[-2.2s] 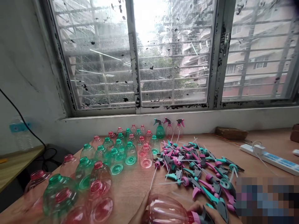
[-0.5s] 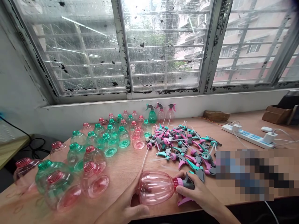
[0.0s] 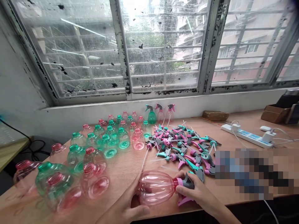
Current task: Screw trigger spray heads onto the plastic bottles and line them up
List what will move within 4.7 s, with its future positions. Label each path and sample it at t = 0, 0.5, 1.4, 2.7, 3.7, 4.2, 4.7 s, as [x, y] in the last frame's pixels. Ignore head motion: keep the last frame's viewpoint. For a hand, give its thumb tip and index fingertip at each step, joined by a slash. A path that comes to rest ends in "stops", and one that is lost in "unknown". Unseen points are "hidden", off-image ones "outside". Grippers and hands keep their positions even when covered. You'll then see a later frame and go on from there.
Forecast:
left hand: [149, 210]/[146, 171] [149, 209]/[141, 166] [148, 206]/[142, 169] [148, 208]/[145, 169] stops

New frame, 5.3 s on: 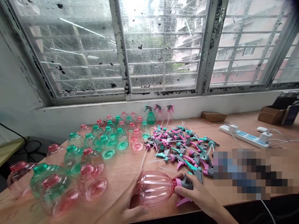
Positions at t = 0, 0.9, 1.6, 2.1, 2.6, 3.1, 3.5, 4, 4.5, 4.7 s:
left hand: [147, 209]/[145, 172] [143, 204]/[143, 175] [146, 207]/[144, 171] [145, 204]/[143, 170] [145, 202]/[143, 169] [147, 207]/[142, 169] [148, 208]/[143, 168] [145, 204]/[141, 168] stops

